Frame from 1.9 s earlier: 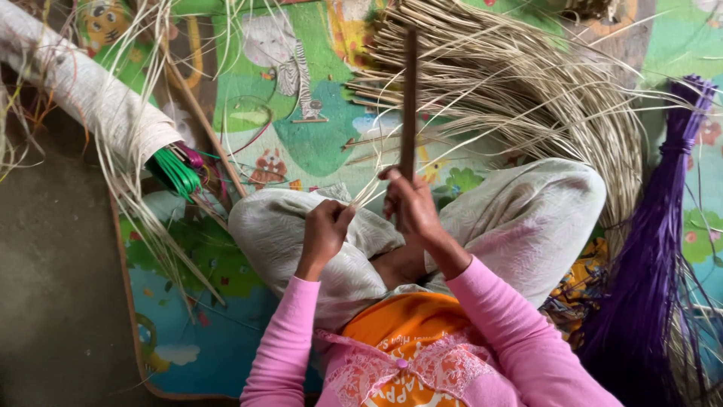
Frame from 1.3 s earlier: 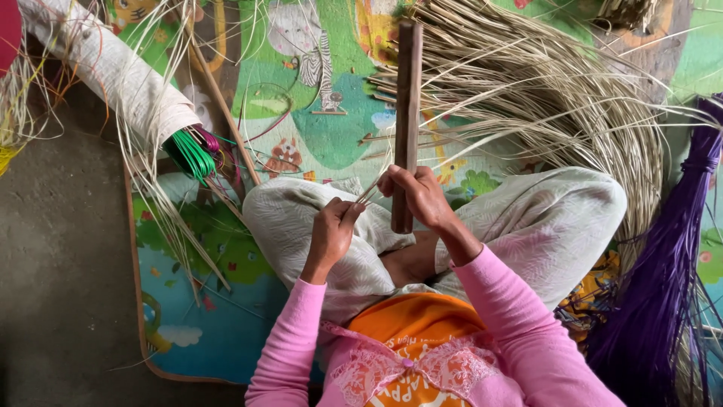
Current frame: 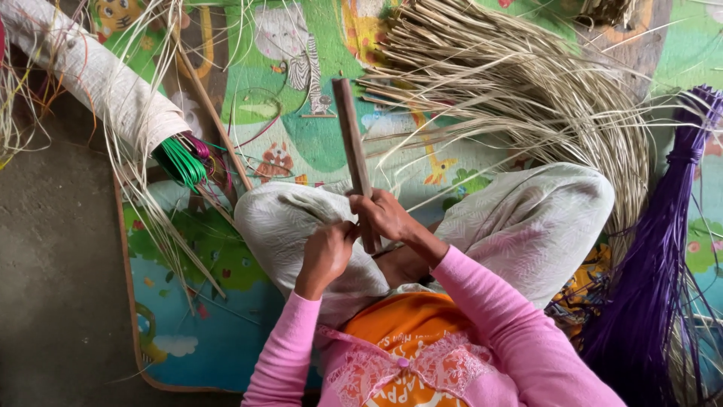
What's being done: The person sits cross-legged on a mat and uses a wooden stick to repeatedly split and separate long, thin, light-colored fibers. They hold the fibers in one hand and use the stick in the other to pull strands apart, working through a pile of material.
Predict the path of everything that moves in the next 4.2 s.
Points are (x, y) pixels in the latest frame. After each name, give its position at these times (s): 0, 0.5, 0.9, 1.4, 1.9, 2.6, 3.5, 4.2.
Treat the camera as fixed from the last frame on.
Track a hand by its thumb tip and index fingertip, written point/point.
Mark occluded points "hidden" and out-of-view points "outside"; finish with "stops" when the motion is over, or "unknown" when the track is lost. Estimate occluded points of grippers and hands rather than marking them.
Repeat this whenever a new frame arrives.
flat wooden stick: (356, 164) (314, 168) (351, 135) (400, 101) (449, 81) (332, 158) (363, 138) (419, 90)
small bunch of pale fibers: (390, 192) (382, 180) (363, 220) (383, 227) (336, 248) (398, 185) (374, 226) (383, 231)
left hand: (359, 231)/(353, 240) (351, 231)/(350, 242) (358, 238)/(357, 257) (355, 304)/(343, 328) (211, 384)/(208, 394) (360, 231)/(359, 232) (363, 261)/(365, 277) (325, 329)/(322, 336)
right hand: (347, 199)/(352, 216) (342, 212)/(355, 210) (361, 180)/(371, 185) (401, 146)/(408, 153) (439, 127)/(441, 142) (357, 209)/(366, 204) (377, 176)/(387, 177) (424, 133)/(432, 142)

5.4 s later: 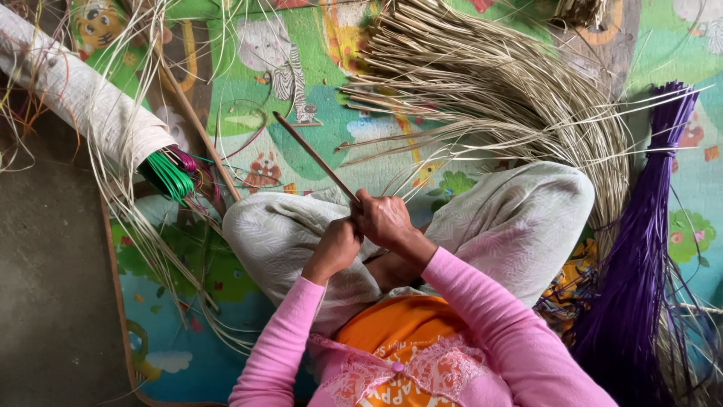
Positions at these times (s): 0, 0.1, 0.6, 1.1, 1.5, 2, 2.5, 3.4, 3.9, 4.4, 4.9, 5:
flat wooden stick: (322, 166) (322, 164) (325, 157) (355, 122) (385, 84) (404, 66) (342, 129) (284, 203) (326, 140) (371, 104) (321, 149) (320, 151)
small bunch of pale fibers: (398, 187) (399, 186) (403, 184) (371, 221) (381, 217) (385, 221) (351, 208) (343, 213) (347, 241) (337, 207) (353, 205) (353, 207)
left hand: (356, 229)/(356, 237) (357, 231)/(356, 239) (358, 228)/(352, 240) (364, 256)/(355, 273) (355, 282)/(344, 301) (337, 298)/(331, 318) (339, 245)/(337, 267) (332, 264)/(326, 278) (334, 284)/(323, 305) (260, 247)/(225, 226) (358, 222)/(359, 225) (357, 224)/(357, 228)
right hand: (358, 215)/(365, 205) (357, 216)/(365, 205) (352, 209)/(362, 205) (370, 171)/(381, 173) (401, 132)/(406, 137) (418, 111)/(427, 120) (375, 186)/(384, 188) (317, 248)/(328, 246) (350, 184)/(357, 189) (388, 151)/(397, 157) (355, 202)/(365, 193) (353, 204)/(363, 196)

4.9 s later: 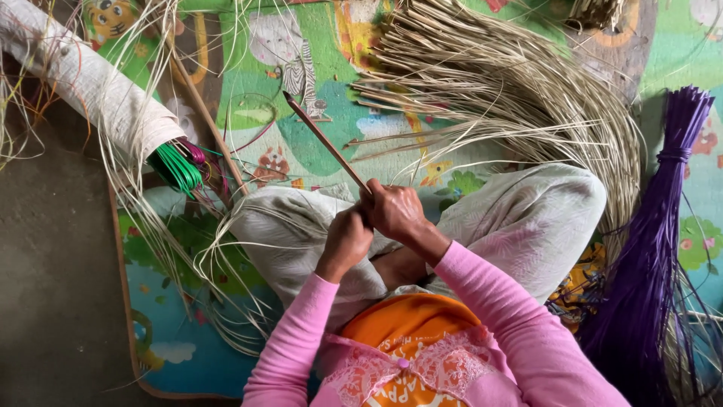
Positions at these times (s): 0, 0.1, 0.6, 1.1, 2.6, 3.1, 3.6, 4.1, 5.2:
flat wooden stick: (331, 149) (329, 152) (350, 122) (425, 61) (347, 212) (358, 212) (551, 81) (431, 161) (436, 155)
small bunch of pale fibers: (361, 206) (361, 208) (374, 222) (385, 227) (317, 275) (284, 270) (293, 250) (371, 222) (416, 197)
left hand: (365, 223)/(366, 226) (365, 225)/(365, 229) (366, 245)/(369, 260) (349, 298)/(355, 310) (297, 303)/(303, 318) (267, 294)/(275, 303) (283, 277)/(294, 288) (369, 230)/(375, 239) (378, 221)/(377, 231)
right hand: (364, 203)/(374, 194) (362, 205)/(372, 197) (373, 170)/(384, 168) (431, 104)/(439, 116) (381, 246)/(375, 243) (395, 228)/(404, 233) (488, 111)/(485, 114) (378, 217)/(372, 220) (430, 208)/(442, 205)

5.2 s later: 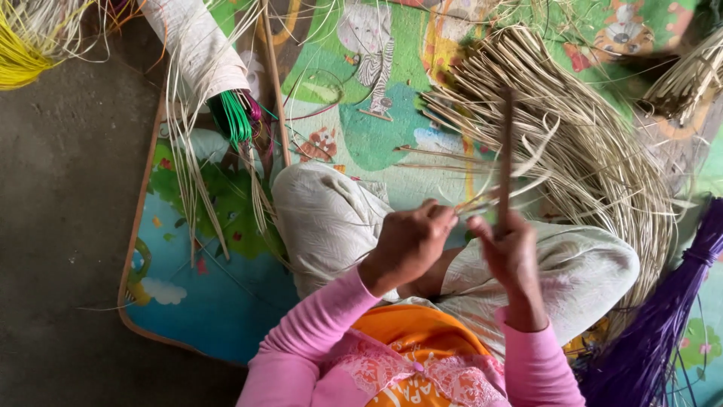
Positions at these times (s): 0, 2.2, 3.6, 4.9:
flat wooden stick: (505, 170) outside hidden (472, 229)
small bunch of pale fibers: (480, 201) (456, 255) (204, 69) hidden
left hand: (445, 210)/(440, 219) (349, 222)/(335, 235) (203, 108)/(207, 109) (399, 150)/(410, 137)
right hand: (483, 217)/(493, 219) (697, 231)/(704, 225) (658, 253)/(634, 227) (455, 237)/(449, 233)

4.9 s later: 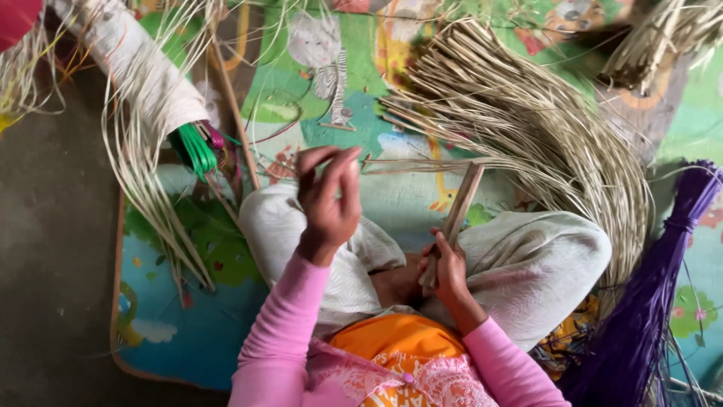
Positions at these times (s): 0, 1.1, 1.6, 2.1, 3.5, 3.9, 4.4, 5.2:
flat wooden stick: (454, 223) (442, 230) (494, 174) (500, 166) (458, 153) (514, 158) (497, 150) (444, 155)
small bunch of pale fibers: hidden (471, 126) (478, 126) (477, 123) (471, 126) (468, 136) (473, 129) (493, 125)
left hand: (351, 161)/(359, 147) (430, 139)/(433, 137) (463, 166)/(460, 161) (462, 160)/(459, 161) (456, 181)/(457, 183) (474, 184)/(472, 177) (463, 175)/(454, 185) (468, 181)/(456, 189)
right hand: (438, 233)/(432, 230) (425, 246)/(423, 266) (433, 207)/(446, 199) (452, 202)/(453, 196) (461, 192)/(461, 195) (472, 189)/(463, 199) (460, 187)/(457, 204) (463, 204)/(466, 201)

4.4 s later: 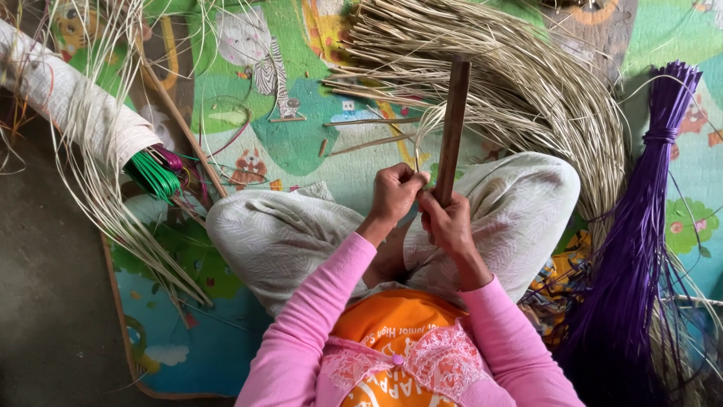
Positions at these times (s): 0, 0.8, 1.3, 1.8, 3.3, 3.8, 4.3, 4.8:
flat wooden stick: (451, 145) (400, 160) (465, 142) (457, 138) (528, 124) (567, 121) (536, 110) (524, 98)
small bunch of pale fibers: (424, 127) (442, 117) (433, 118) (435, 118) (440, 145) (391, 121) (495, 6) (464, 22)
left hand: (426, 174)/(418, 186) (430, 180)/(420, 192) (435, 185)/(435, 191) (425, 164)/(426, 176) (385, 165)/(380, 175) (152, 130)/(146, 126) (466, 128)/(471, 115) (463, 131)/(453, 136)
right hand: (422, 190)/(422, 209) (430, 205)/(432, 202) (438, 189)/(431, 198) (421, 187)/(422, 197) (491, 120)/(480, 123) (538, 106)/(529, 98) (478, 118)/(480, 113) (473, 114)/(474, 116)

